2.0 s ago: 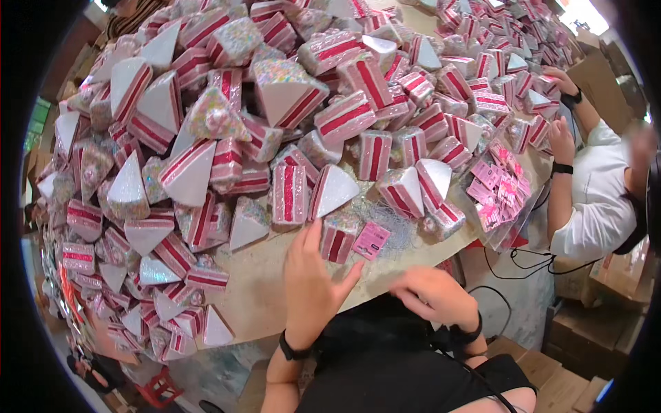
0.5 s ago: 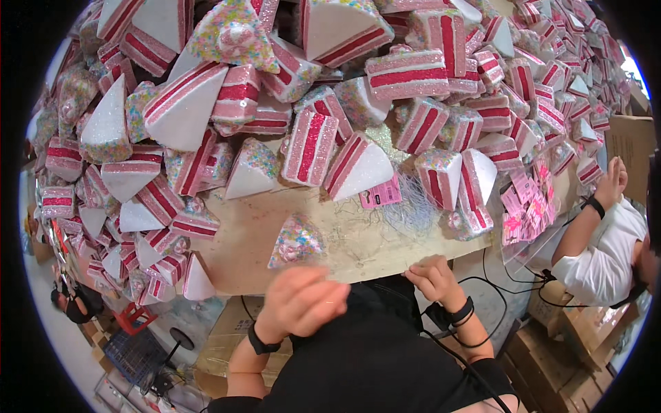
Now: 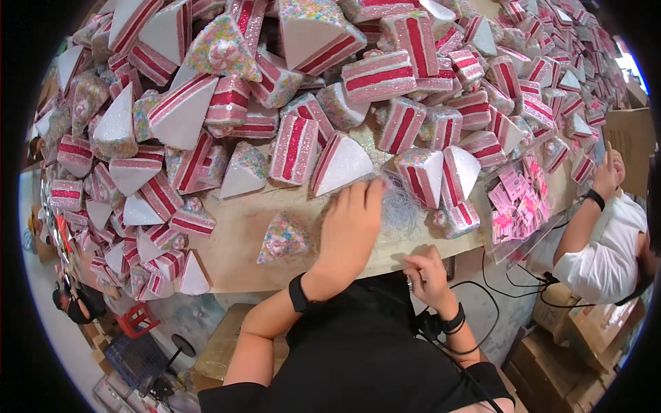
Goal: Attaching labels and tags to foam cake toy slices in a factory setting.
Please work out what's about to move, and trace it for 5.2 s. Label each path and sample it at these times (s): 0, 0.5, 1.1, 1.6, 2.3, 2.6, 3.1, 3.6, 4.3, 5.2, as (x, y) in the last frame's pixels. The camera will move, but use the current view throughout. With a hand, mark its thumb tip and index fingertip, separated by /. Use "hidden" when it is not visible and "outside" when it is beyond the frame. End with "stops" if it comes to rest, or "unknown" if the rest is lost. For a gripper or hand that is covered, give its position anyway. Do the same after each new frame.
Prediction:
glittery foam cake slice: (284, 239) (284, 239) (284, 239) (284, 239) (284, 239) (284, 239) (284, 239) (284, 239) (301, 245) (307, 244)
pink paper hang tag: (361, 215) (347, 227) (370, 262) (381, 302) (381, 315) (383, 319) (376, 305) (369, 290) hidden hidden
left hand: (368, 208)/(375, 178) (343, 230)/(334, 230) (362, 280)/(359, 275) (342, 295)/(339, 273) (324, 302)/(328, 294) (322, 302)/(324, 299) (327, 295)/(325, 294) (324, 297)/(322, 292) (306, 264)/(290, 235) (318, 266)/(309, 240)
right hand: (403, 268)/(405, 258) (407, 243)/(412, 236) (365, 240)/(366, 240) (354, 277)/(357, 274) (342, 299)/(341, 297) (341, 303)/(340, 301) (344, 299)/(335, 289) (334, 294)/(332, 286) (329, 265)/(331, 263) (330, 264)/(334, 256)

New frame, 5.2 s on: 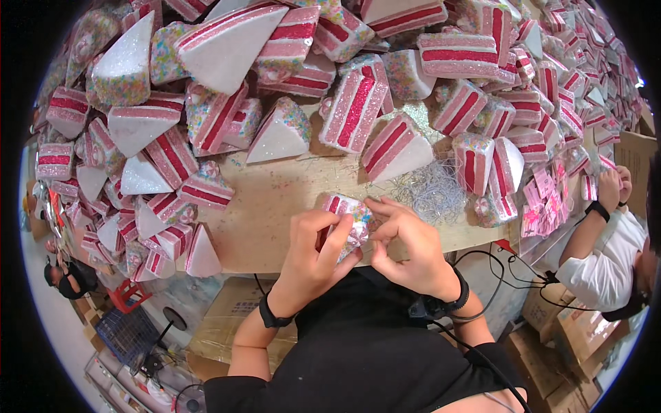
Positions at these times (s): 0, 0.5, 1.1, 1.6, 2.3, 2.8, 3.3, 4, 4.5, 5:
glittery foam cake slice: (346, 222) (354, 215) (365, 221) (365, 221) (377, 213) (367, 216) (369, 224) (375, 225) (386, 240) (600, 166)
pink paper hang tag: hidden (418, 255) (418, 306) hidden hidden hidden hidden hidden hidden hidden
left hand: (351, 246)/(354, 218) (357, 249)/(369, 221) (369, 277)/(370, 266) (363, 277)/(359, 272) (371, 241)/(375, 211) (368, 249)/(378, 224) (372, 254)/(388, 238) (374, 248)/(384, 231) (375, 255)/(377, 237) (370, 233)/(364, 209)
right hand: (371, 244)/(380, 236) (392, 247)/(397, 237) (386, 273)/(385, 270) (378, 279)/(373, 265) (397, 237)/(401, 237) (394, 239)/(399, 235) (393, 254)/(400, 247) (390, 260)/(394, 247) (394, 260)/(402, 240) (627, 182)/(629, 181)

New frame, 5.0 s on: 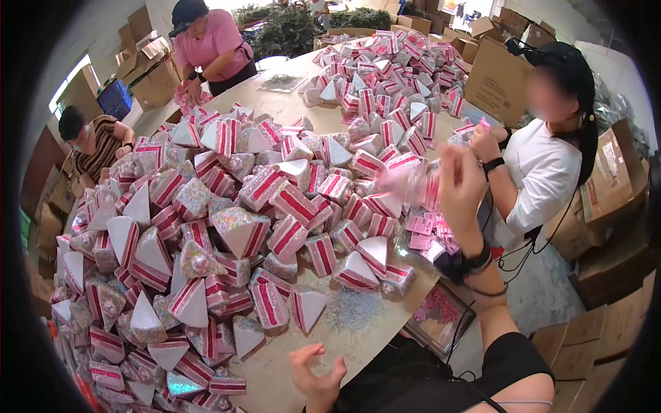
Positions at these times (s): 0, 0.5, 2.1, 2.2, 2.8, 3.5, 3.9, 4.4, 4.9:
glittery foam cake slice: (308, 309) (308, 309) (313, 313) (309, 327) (301, 329) (322, 343) stops
pink paper hang tag: hidden hidden (409, 310) (402, 318) (429, 309) (414, 326) (402, 338) (371, 355) (369, 360)
left hand: (335, 359)/(314, 348) (308, 357)/(295, 353) (308, 337)/(296, 324) (303, 351)/(291, 339) (313, 345)/(285, 325) (328, 347)/(304, 340) (359, 352)/(334, 337) (365, 351)/(358, 342) (361, 355)/(356, 349)
right hand: (439, 155)/(443, 148) (413, 266)/(421, 256) (412, 299)/(407, 292) (406, 313)/(395, 306) (435, 300)/(424, 284) (425, 313)/(418, 310) (391, 316)/(390, 318) (369, 341)/(367, 336) (382, 340)/(380, 340)

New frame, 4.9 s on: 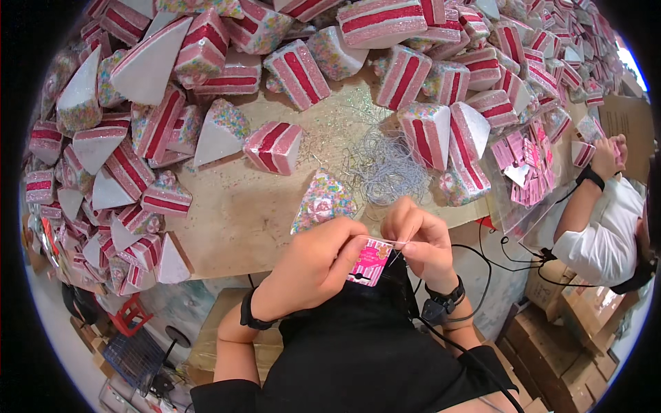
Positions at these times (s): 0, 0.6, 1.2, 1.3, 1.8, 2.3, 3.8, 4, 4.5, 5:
glittery foam cake slice: (323, 203) (323, 203) (323, 203) (323, 203) (323, 203) (323, 203) (309, 217) (310, 217) (318, 217) (318, 216)
pink paper hang tag: (370, 262) (406, 289) (406, 299) (404, 299) (397, 293) (368, 291) (375, 237) (374, 238) hidden hidden
left hand: (365, 248)/(364, 235) (382, 297)/(386, 248) (359, 304)/(378, 267) (360, 303)/(373, 267) (356, 279)/(347, 264) (346, 268)/(337, 262) (325, 243)/(310, 201) (325, 243)/(313, 202) (331, 239)/(323, 206) (324, 233)/(321, 209)
right hand: (404, 249)/(401, 245) (382, 274)/(384, 274) (375, 291)/(377, 290) (372, 290)/(376, 288) (366, 278)/(371, 271) (354, 272)/(351, 263) (352, 232)/(355, 226) (353, 230)/(355, 226) (353, 232)/(360, 227) (361, 250)/(356, 230)

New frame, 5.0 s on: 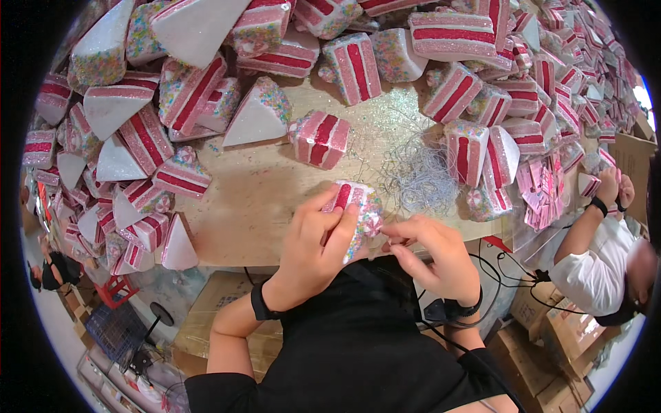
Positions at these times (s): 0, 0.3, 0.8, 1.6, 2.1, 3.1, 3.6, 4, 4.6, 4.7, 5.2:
glittery foam cake slice: (320, 139) (320, 139) (320, 139) (320, 139) (320, 139) (350, 134) (362, 187) (339, 194) stops
clear plastic tray of pink tags: (541, 192) (541, 192) (541, 192) (541, 192) (541, 192) (541, 192) (541, 192) (556, 185) stops
left hand: (351, 233)/(357, 209) (350, 231)/(360, 212) (353, 243)/(365, 225) (357, 266)/(357, 206) (349, 236)/(358, 214) (341, 179)/(337, 145) (341, 234)/(374, 220) (336, 225)/(362, 201) (343, 212)/(372, 188) (346, 211)/(374, 188) (348, 209)/(375, 185)
right hand: (390, 254)/(389, 235) (388, 257)/(389, 235) (386, 248)/(397, 249) (598, 219)/(599, 189) (523, 214)/(528, 200) (518, 184)/(537, 163) (514, 192)/(517, 177) (533, 203)/(559, 183) (516, 228)/(527, 209) (518, 228)/(535, 207) (520, 222)/(527, 215)

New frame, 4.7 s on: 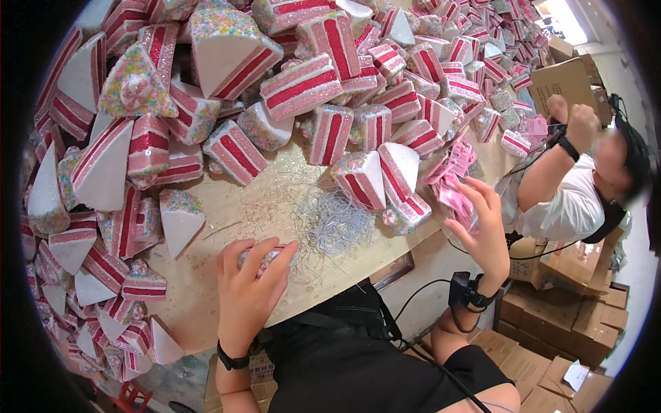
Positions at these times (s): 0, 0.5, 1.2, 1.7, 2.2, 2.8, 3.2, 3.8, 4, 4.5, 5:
clear plastic tray of pink tags: (452, 183) (464, 177) (460, 178) (517, 170) (375, 189) (289, 245) (297, 251) (284, 248) (284, 247) stops
left hand: (280, 273)/(292, 247) (281, 270)/(292, 244) (283, 270)/(292, 244) (296, 285)/(283, 251) (282, 311)/(264, 218) (286, 331)/(272, 248) (291, 335)/(272, 254) (278, 333)/(263, 250) (278, 330)/(264, 250) stops
right hand: (452, 219)/(459, 194) (453, 212)/(458, 202) (459, 221)/(460, 215) (477, 242)/(476, 237) (390, 293)/(380, 295) (466, 187)/(485, 157) (470, 169)/(483, 145) (501, 178)/(521, 164) (501, 178)/(524, 164) (503, 181)/(531, 171) (500, 192)/(525, 169)

